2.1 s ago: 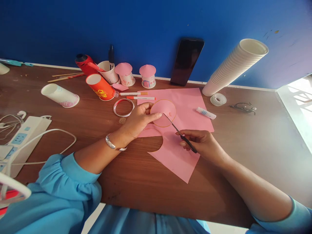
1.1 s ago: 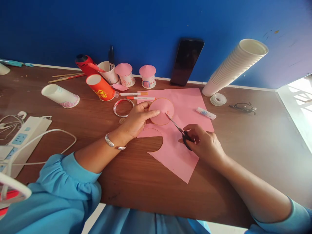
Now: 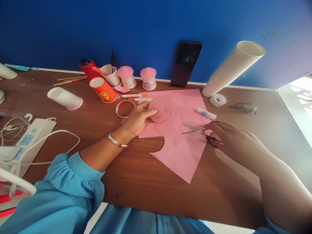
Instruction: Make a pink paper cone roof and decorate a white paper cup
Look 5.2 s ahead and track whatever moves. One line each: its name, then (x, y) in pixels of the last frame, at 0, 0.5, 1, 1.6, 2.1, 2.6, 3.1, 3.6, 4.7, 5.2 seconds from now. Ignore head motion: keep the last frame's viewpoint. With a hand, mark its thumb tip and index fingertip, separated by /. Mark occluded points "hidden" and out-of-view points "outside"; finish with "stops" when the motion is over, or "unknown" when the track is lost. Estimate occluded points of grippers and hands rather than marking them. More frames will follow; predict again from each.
pink paper circle: (160, 110) (164, 118) (169, 124) (167, 123) (164, 130) (166, 127) (168, 130) (170, 127) (162, 120) (162, 119)
black-handled scissors: (201, 131) (196, 124) stops
left hand: (161, 110)/(159, 107) (160, 120)/(161, 120) (165, 120)/(165, 107) (167, 120)/(163, 121) (170, 127)/(165, 128) (168, 122)/(163, 124) (170, 133)/(166, 131) (169, 125)/(164, 125) (163, 117)/(158, 109) (163, 120)/(159, 108)
right hand: (212, 135)/(205, 130) (208, 129)/(202, 127) (182, 127)/(183, 129) (176, 124)/(178, 125) (172, 128)/(174, 131) (176, 124)/(178, 127) (174, 129)/(173, 132) (176, 123)/(177, 127) (190, 131)/(185, 128) (198, 125)/(192, 128)

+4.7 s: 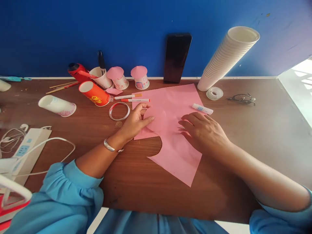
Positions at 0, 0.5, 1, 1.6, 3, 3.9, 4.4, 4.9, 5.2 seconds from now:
pink paper circle: (156, 120) (157, 119) (155, 118) (152, 116) (153, 116) (151, 117) (150, 117) (153, 116) (153, 116)
white glue stick: (203, 109) (203, 109) (200, 105) (164, 110) (163, 107) (158, 111) (154, 113) (162, 110) (164, 108)
left hand: (157, 117)/(151, 108) (157, 120)/(153, 108) (152, 122)/(154, 110) (156, 132)/(157, 122) (154, 130)/(157, 124) stops
right hand: (185, 128)/(181, 126) (194, 122)/(188, 125) (198, 109)/(194, 100) (163, 114)/(164, 112) (159, 110)/(164, 110) (156, 113)/(160, 115) (153, 116)/(157, 118) (160, 114)/(163, 114) (163, 111)/(164, 110)

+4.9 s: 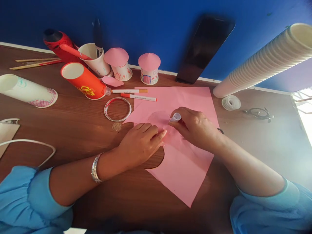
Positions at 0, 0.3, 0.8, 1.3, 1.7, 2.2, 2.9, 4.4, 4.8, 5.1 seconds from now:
white glue stick: (175, 118) (179, 116) (171, 123) (202, 107) (205, 113) (212, 111) (179, 152) (228, 118) (180, 173) (204, 148)
small clear glue cap: (108, 92) (108, 92) (108, 92) (108, 92) (108, 92) (108, 92) hidden (117, 95) (136, 106) (173, 137)
left hand: (160, 139)/(164, 132) (161, 138)/(162, 133) (161, 139)/(164, 132) (160, 139)/(164, 131) (159, 134)/(164, 131) (143, 112)/(145, 111) (116, 100)/(118, 99) (117, 99)/(119, 87) (137, 111)/(141, 101) (179, 140)/(179, 136)
right hand: (171, 120)/(174, 120) (175, 118)/(176, 117) (168, 124)/(169, 124) (192, 111)/(197, 106) (202, 117)/(202, 111) (207, 115)/(207, 110) (186, 146)/(177, 145) (216, 119)/(216, 115) (182, 171)/(176, 167) (200, 150)/(198, 139)

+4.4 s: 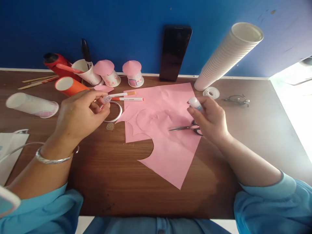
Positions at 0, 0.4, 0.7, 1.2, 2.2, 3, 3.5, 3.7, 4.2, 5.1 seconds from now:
white glue stick: (197, 105) (166, 158) (173, 130) (166, 132) (185, 104) (183, 99) (186, 102) stops
small clear glue cap: (106, 99) (123, 106) (153, 126) (154, 131) (176, 104) (177, 98) stops
left hand: (106, 103)/(107, 92) (124, 110)/(127, 102) (156, 128)/(159, 126) (155, 133)/(157, 129) (138, 120)/(137, 109) (140, 122)/(140, 111) (133, 120)/(135, 108) (140, 118)/(140, 107) (140, 120)/(140, 113) (140, 120)/(140, 116)
right hand: (189, 108)/(189, 105) (168, 157)/(164, 155) (174, 134)/(169, 124) (170, 135)/(164, 130) (185, 105)/(183, 102) (184, 103)/(181, 96) (162, 122)/(161, 117) stops

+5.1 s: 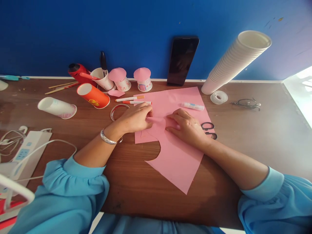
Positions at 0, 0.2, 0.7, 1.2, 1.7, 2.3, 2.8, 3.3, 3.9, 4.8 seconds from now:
pink paper circle: (158, 122) (159, 119) (163, 110) (168, 114) (170, 119) (167, 125) stops
left hand: (149, 122)/(148, 118) (152, 121)/(150, 116) (162, 112)/(156, 106) (163, 111)/(158, 111) (170, 120)/(160, 122) (169, 128)/(156, 126) (170, 129)/(157, 128) (169, 129)/(157, 127) (170, 126)/(163, 120) (171, 125)/(159, 128)
right hand: (170, 126)/(167, 119) (171, 125)/(167, 119) (175, 114)/(173, 116) (178, 111)/(178, 119) (173, 116)/(177, 122) (169, 121)/(172, 127) (168, 122)/(170, 128) (171, 118)/(176, 130) (169, 122)/(170, 129) (169, 122)/(171, 129)

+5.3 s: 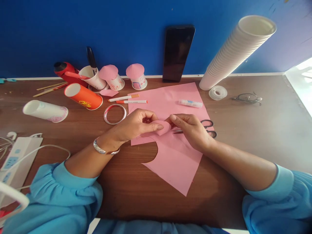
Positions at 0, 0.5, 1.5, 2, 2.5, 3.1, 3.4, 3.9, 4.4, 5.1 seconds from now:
pink paper circle: (162, 127) (163, 124) (161, 120) (161, 121) (161, 120) (162, 118) (162, 121) (163, 121) (164, 122) (163, 124)
white glue stick: (191, 103) (191, 103) (187, 102) (190, 98) (186, 104) (183, 122) (183, 124) (184, 127) stops
small clear glue cap: (181, 101) (181, 101) (181, 101) (186, 95) (178, 96) stops
left hand: (167, 127)/(155, 131) (164, 121)/(158, 126) (155, 114)/(151, 117) (153, 116)/(150, 119) (155, 115)/(150, 118) (159, 115)/(153, 121) (163, 119)/(157, 124) (161, 117)/(157, 123) (164, 120)/(160, 123) (166, 123)/(163, 124)
right hand: (169, 114)/(169, 130) (166, 122)/(170, 130) (186, 103)/(184, 99) (186, 99)/(184, 100) (182, 108)/(182, 95) (180, 124)/(179, 123) (180, 124)/(174, 122) (179, 127)/(175, 124) stops

